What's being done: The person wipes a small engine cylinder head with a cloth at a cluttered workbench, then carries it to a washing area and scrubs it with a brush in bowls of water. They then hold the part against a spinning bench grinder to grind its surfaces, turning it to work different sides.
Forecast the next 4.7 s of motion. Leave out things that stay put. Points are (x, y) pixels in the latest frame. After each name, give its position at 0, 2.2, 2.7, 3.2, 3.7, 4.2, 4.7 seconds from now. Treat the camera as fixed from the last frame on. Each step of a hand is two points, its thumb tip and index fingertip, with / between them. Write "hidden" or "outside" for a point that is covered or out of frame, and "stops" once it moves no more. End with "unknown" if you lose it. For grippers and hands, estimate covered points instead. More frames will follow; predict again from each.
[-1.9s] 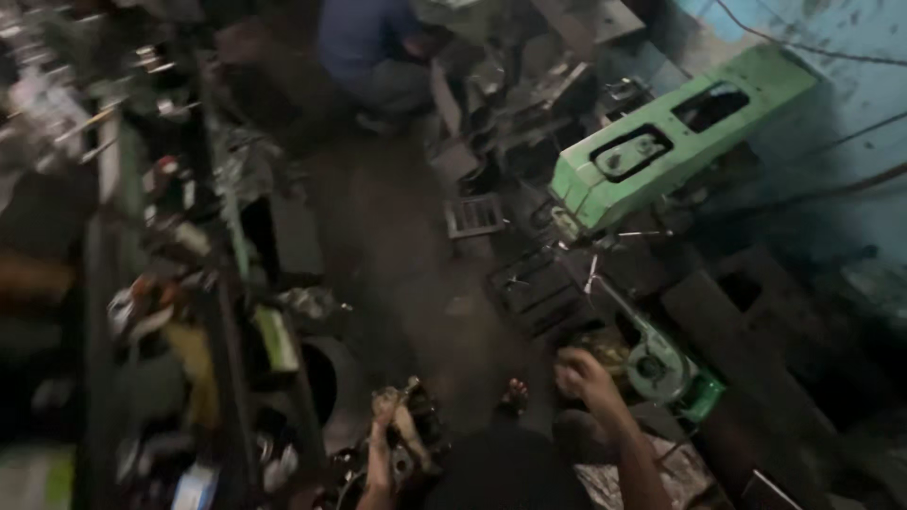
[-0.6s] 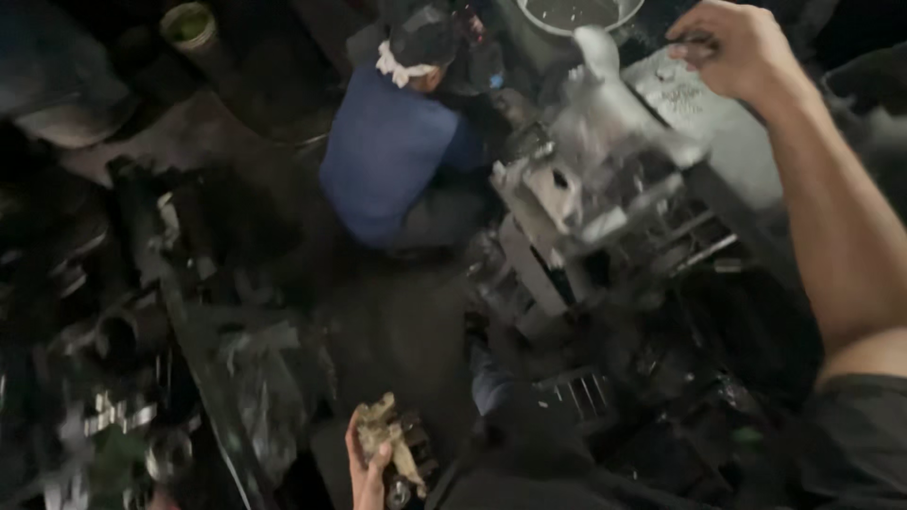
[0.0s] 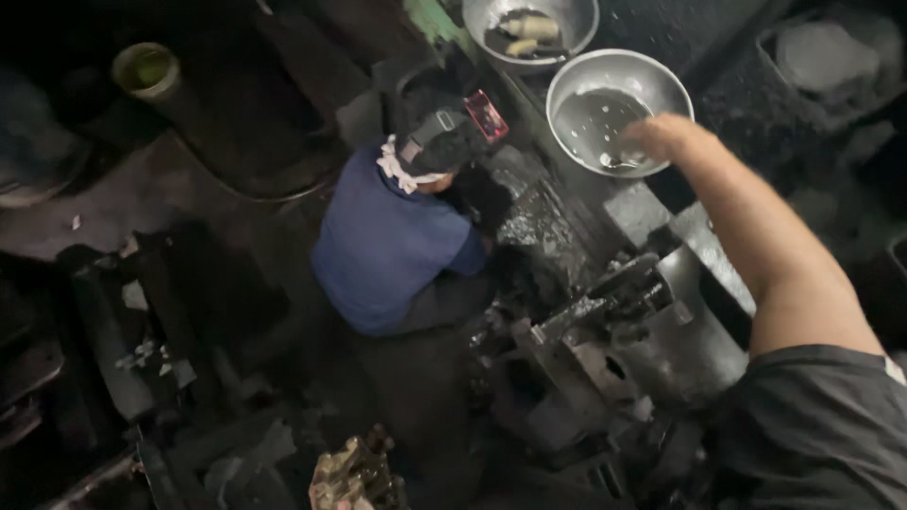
small metal engine cylinder head: (357, 479) outside outside outside (271, 505) (286, 408) (387, 332)
left hand: (360, 449)/(341, 431) outside/(468, 490) outside/(391, 488) outside/(289, 491) (218, 505)/(261, 465) (243, 394)/(280, 371) (365, 299)/(401, 297)

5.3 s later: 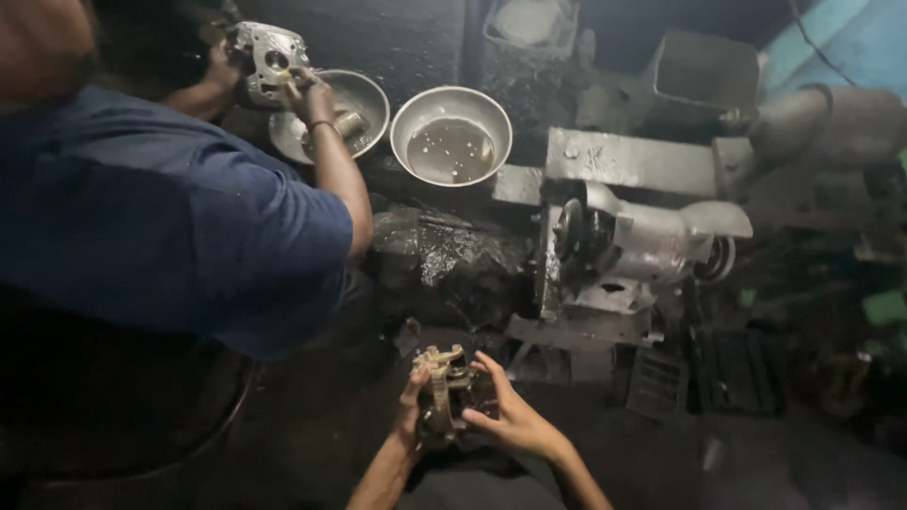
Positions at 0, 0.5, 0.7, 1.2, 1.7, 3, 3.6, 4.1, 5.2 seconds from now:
small metal engine cylinder head: (451, 394) (417, 393) (408, 408) (407, 395) (426, 385) (485, 322) (300, 166) (267, 152) (290, 151)
dark-handled brush with pale bristles: hidden hidden hidden hidden hidden (352, 156) (352, 156) (347, 154) (353, 78)
left hand: (426, 365)/(453, 357) (381, 364)/(419, 355) (359, 380)/(405, 363) (394, 426)/(405, 349) (459, 425)/(410, 342) (493, 358)/(489, 287) (265, 180)/(295, 138) (234, 151)/(262, 135) (299, 162)/(260, 131)
right hand: (468, 415)/(477, 354) (461, 379)/(469, 342) (483, 361)/(481, 340) (472, 368)/(465, 355) (448, 395)/(444, 378) (500, 332)/(509, 335) (417, 198)/(420, 190) (358, 170)/(364, 164) (363, 82)/(364, 83)

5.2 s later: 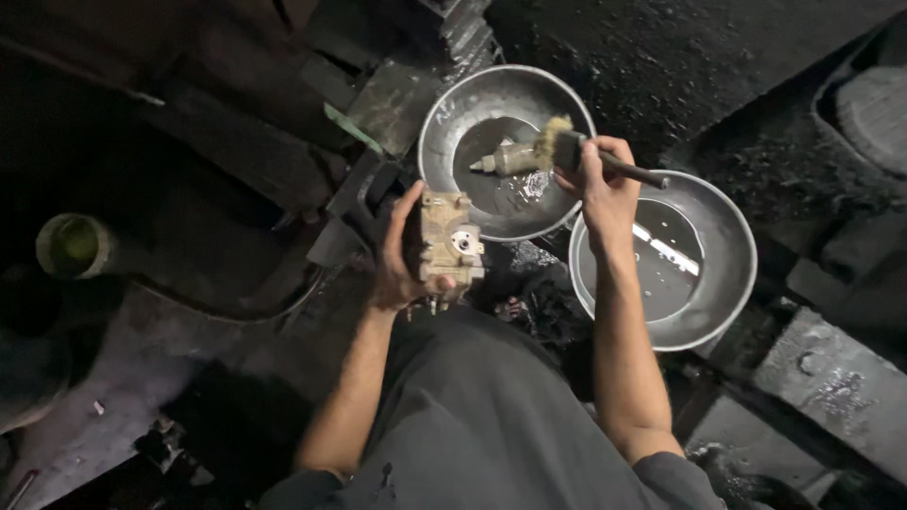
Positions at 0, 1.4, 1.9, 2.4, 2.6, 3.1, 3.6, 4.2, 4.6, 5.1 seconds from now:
small metal engine cylinder head: (448, 246) (493, 174) (478, 151) (484, 145) (482, 151) (482, 147) (491, 129) (480, 147) (474, 150) (472, 154)
dark-handled brush with pale bristles: (588, 156) (547, 168) (538, 204) (522, 211) (570, 203) (559, 209) (523, 200) (552, 219) (641, 239) (506, 196)
left hand: (455, 285)/(418, 184) (497, 234)/(474, 123) (485, 192)/(453, 98) (484, 159)/(456, 94) (482, 152)/(452, 88) (473, 116)/(443, 99) (454, 85)/(477, 89) (431, 123)/(477, 120) (417, 135)/(479, 128) (409, 141)/(474, 126)
right hand: (594, 142)/(594, 137) (540, 167)/(556, 174) (540, 196)/(558, 201) (518, 207)/(536, 211) (550, 190)/(570, 195) (538, 200)/(556, 205) (522, 198)/(543, 206) (529, 209)/(548, 216) (617, 225)/(629, 239) (542, 200)/(547, 204)

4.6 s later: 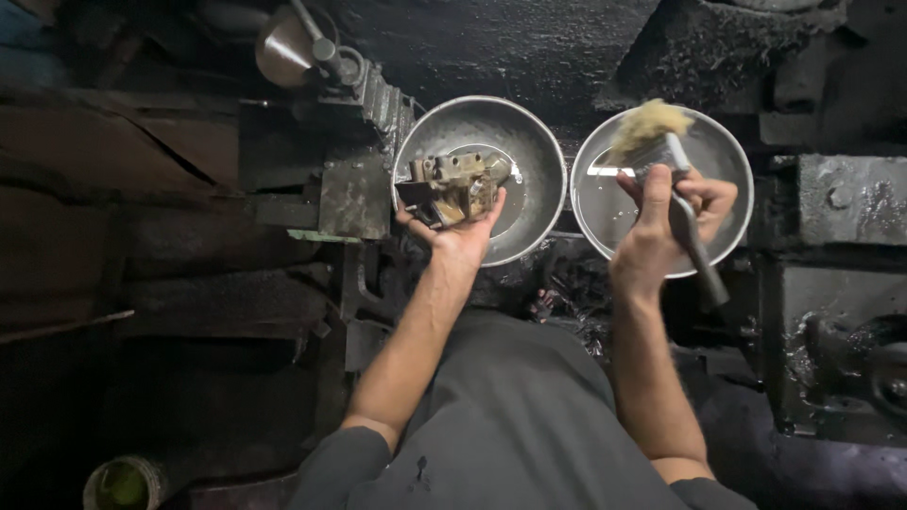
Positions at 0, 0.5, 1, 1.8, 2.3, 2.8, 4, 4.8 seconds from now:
small metal engine cylinder head: (451, 190) (450, 194) (455, 188) (452, 198) (445, 202) (437, 233) (428, 249) (429, 215)
dark-handled brush with pale bristles: (673, 181) (528, 213) (632, 184) (705, 169) (569, 197) (540, 167) (637, 117) (536, 200)
left hand: (396, 206)/(443, 170) (392, 215)/(438, 170) (428, 189)/(474, 158) (434, 203)/(469, 176) (426, 203)/(452, 173) (397, 235)/(417, 156) (412, 230)/(455, 176) (402, 204)/(444, 167)
right hand: (630, 181)/(647, 187) (551, 197)/(557, 198) (603, 189)/(616, 192) (663, 169)/(660, 175) (577, 183)/(597, 190) (524, 174)/(539, 158) (602, 129)/(614, 120) (556, 184)/(564, 176)

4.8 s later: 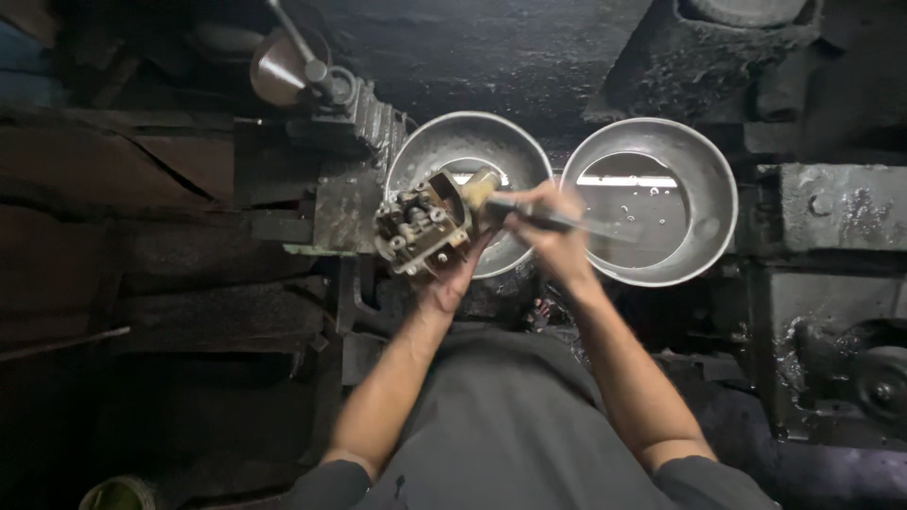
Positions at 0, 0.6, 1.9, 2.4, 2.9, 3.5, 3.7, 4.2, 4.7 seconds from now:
small metal engine cylinder head: (424, 227) (436, 221) (441, 222) (448, 224) (449, 230) (406, 226) (406, 230) (433, 261) (579, 378)
dark-handled brush with pale bristles: (527, 211) (629, 197) (543, 229) (508, 202) (604, 166) (523, 217) (505, 226) (488, 245) (488, 245)
left hand: (397, 216)/(438, 181) (418, 219)/(445, 192) (387, 213)/(430, 188) (421, 217)/(423, 185) (397, 227)/(433, 183) (353, 247)/(365, 190) (388, 248)/(348, 187) (461, 309)/(410, 220) (545, 425)/(637, 366)
right hand: (546, 196)/(553, 188) (578, 201)/(587, 198) (528, 221)/(519, 207) (484, 217)/(476, 188) (556, 178)/(561, 158) (510, 230)/(508, 209) (497, 239)/(491, 220) (521, 276)/(526, 258) (563, 404)/(604, 348)

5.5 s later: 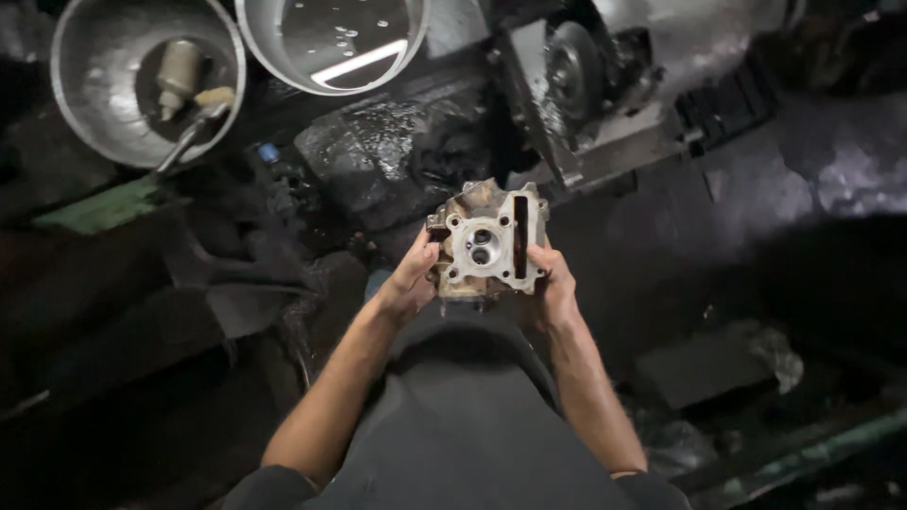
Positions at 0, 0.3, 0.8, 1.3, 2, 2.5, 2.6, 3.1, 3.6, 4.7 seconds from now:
small metal engine cylinder head: (486, 244) (393, 221) (180, 232) (91, 147) (120, 120) outside outside (226, 74) (516, 178) (538, 173)
dark-handled brush with pale bristles: (197, 126) (197, 126) (197, 126) (87, 28) (152, 52) (168, 115) stops
left hand: (428, 243)/(462, 213) (324, 213)/(391, 204) (131, 273)/(176, 233) (80, 170)/(76, 162) (111, 141)/(102, 129) outside (15, 106)/outside (167, 124)/(212, 77) (446, 204)/(465, 161) (529, 166)/(503, 140)
right hand: (537, 249)/(509, 226) (427, 210)/(407, 194) (242, 139)/(198, 130) (110, 69)/(84, 40) (165, 71)/(142, 62) (245, 152)/(221, 123) (281, 159)/(270, 139) (429, 239)/(435, 195) (545, 235)/(558, 161) (599, 189)/(568, 184)

